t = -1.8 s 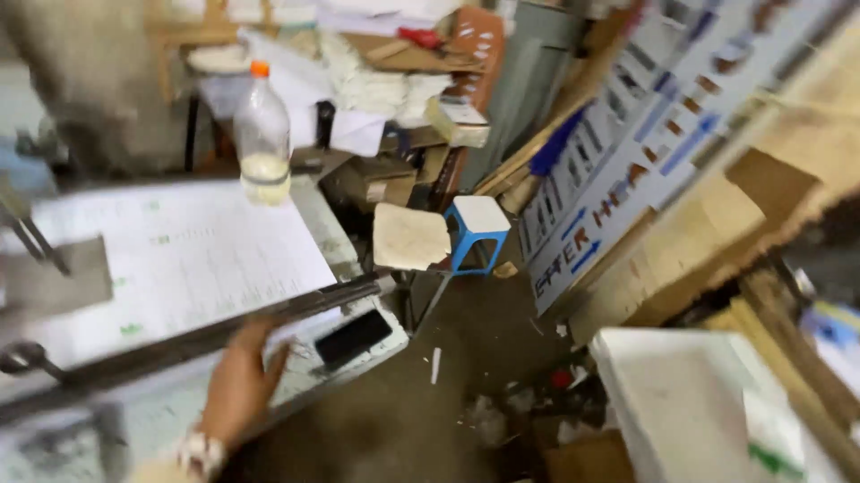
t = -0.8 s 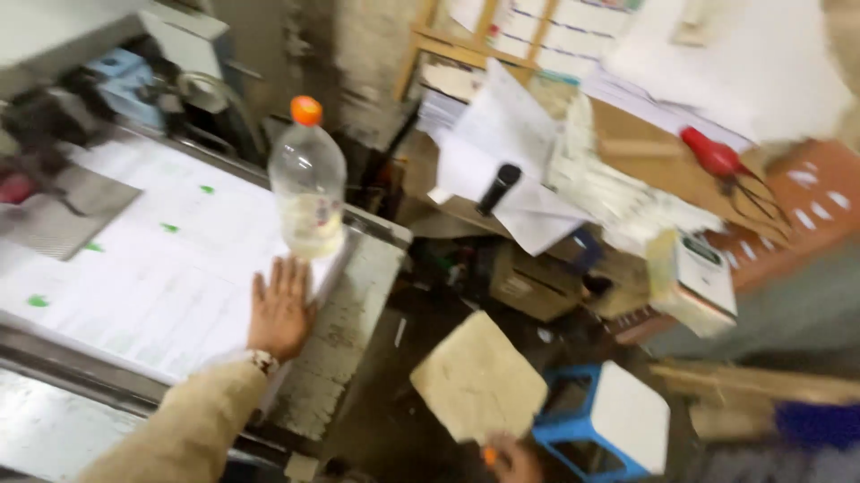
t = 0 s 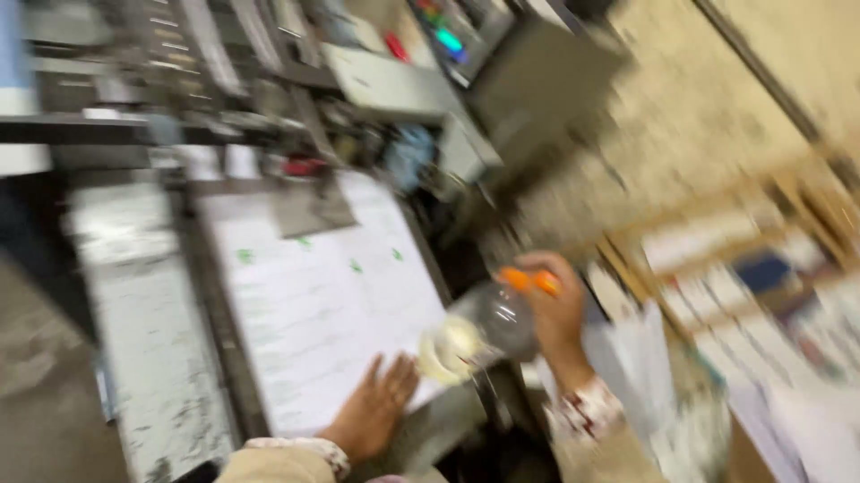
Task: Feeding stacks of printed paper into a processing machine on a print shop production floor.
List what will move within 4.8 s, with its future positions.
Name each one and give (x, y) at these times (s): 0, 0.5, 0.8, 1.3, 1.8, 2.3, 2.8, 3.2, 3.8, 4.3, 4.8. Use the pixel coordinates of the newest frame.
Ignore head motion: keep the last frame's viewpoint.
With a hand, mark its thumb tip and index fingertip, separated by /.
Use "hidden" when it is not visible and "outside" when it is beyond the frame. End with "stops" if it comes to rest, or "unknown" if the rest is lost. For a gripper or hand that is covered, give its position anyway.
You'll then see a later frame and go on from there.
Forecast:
clear plastic bottle with orange cap: (484, 327) (536, 324) (557, 323) (581, 322) (564, 341) (590, 357) (588, 376) stops

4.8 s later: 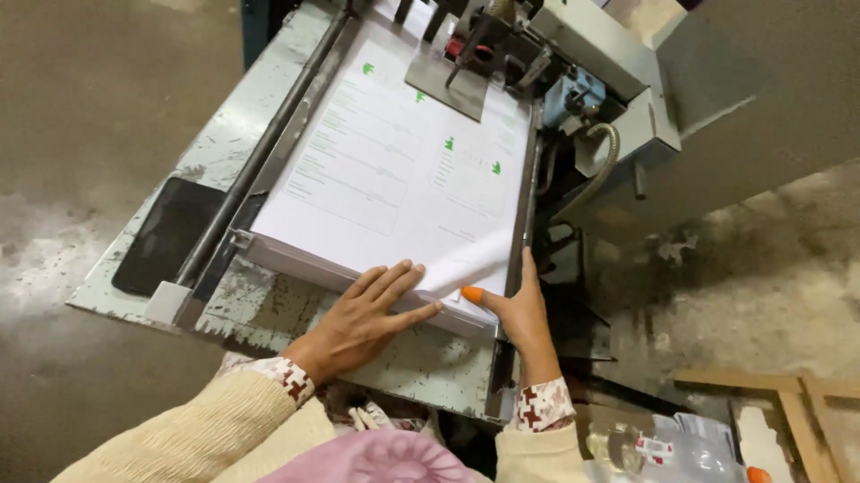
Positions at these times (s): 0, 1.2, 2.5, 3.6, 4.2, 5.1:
left hand: (397, 321)/(439, 305) (383, 317)/(428, 288) (385, 324)/(428, 288) (388, 316)/(431, 287) (391, 321)/(434, 300) (392, 321)/(437, 300)

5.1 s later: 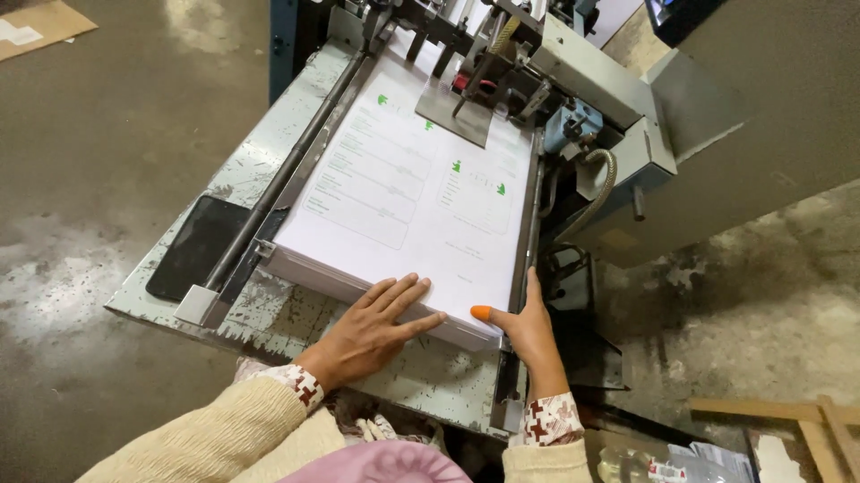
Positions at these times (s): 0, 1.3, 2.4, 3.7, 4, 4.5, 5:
left hand: (401, 335)/(443, 313) (402, 337)/(446, 315) (402, 336)/(444, 314) (404, 332)/(442, 304) (387, 327)/(442, 305) stops
right hand: (467, 308)/(532, 268) (469, 310)/(533, 271) (467, 308)/(531, 269) (538, 313)/(541, 303) (521, 337)/(522, 324) (511, 341)/(515, 326) (513, 343)/(519, 326)

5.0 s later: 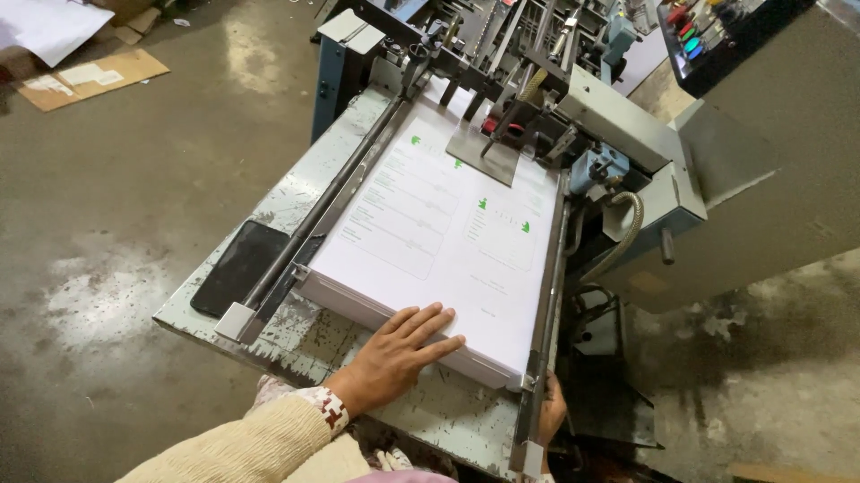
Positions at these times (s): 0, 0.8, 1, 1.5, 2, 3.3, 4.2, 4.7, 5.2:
left hand: (402, 357)/(462, 337) (412, 357)/(462, 338) (414, 359)/(462, 337) (419, 361)/(464, 337) (417, 359)/(465, 337) (356, 264)/(380, 234) (328, 249)/(352, 219) (293, 235)/(311, 205) (284, 222)/(301, 197)
right hand: (533, 382)/(541, 364) (534, 380)/(538, 365) (548, 369)/(539, 367) (517, 396)/(516, 372) (465, 381)/(473, 338) (436, 372)/(469, 339) stops

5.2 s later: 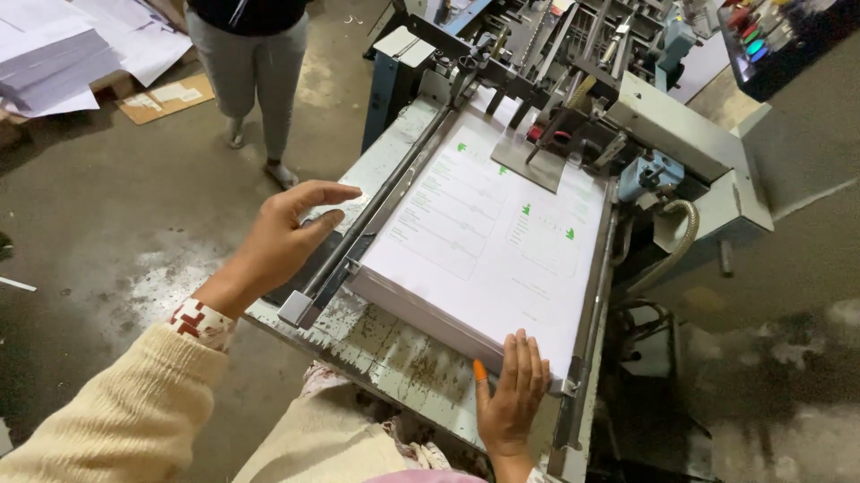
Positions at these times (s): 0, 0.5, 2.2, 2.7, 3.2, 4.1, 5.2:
folded white sheet with green print: hidden outside (528, 276) (568, 275) (469, 292) (451, 312) (448, 313)
left hand: (341, 214)/(357, 192) (357, 58)/(371, 51) (597, 235)/(592, 238) (632, 239)/(628, 238) (555, 228)/(548, 224) (505, 254)/(506, 246) (492, 259)/(493, 260)

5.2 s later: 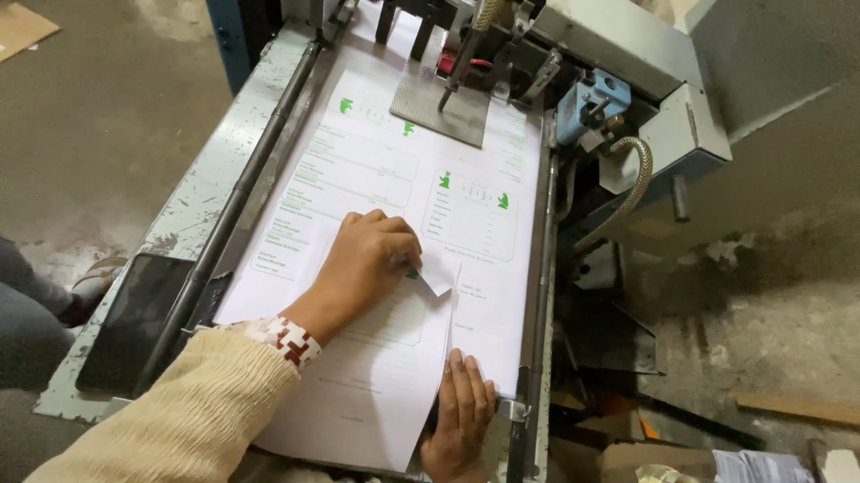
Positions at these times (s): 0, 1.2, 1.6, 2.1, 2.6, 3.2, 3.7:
folded white sheet with green print: (365, 352) (361, 357) (358, 360) (359, 363) (361, 364) stops
left hand: (412, 264)/(411, 269) (386, 276)/(404, 273) (392, 275)/(404, 274) (391, 273)/(406, 273) (391, 281)/(421, 257) (385, 282)/(422, 257) (329, 331)/(354, 286)
right hand: (433, 399)/(447, 369) (446, 390)/(443, 367) stops

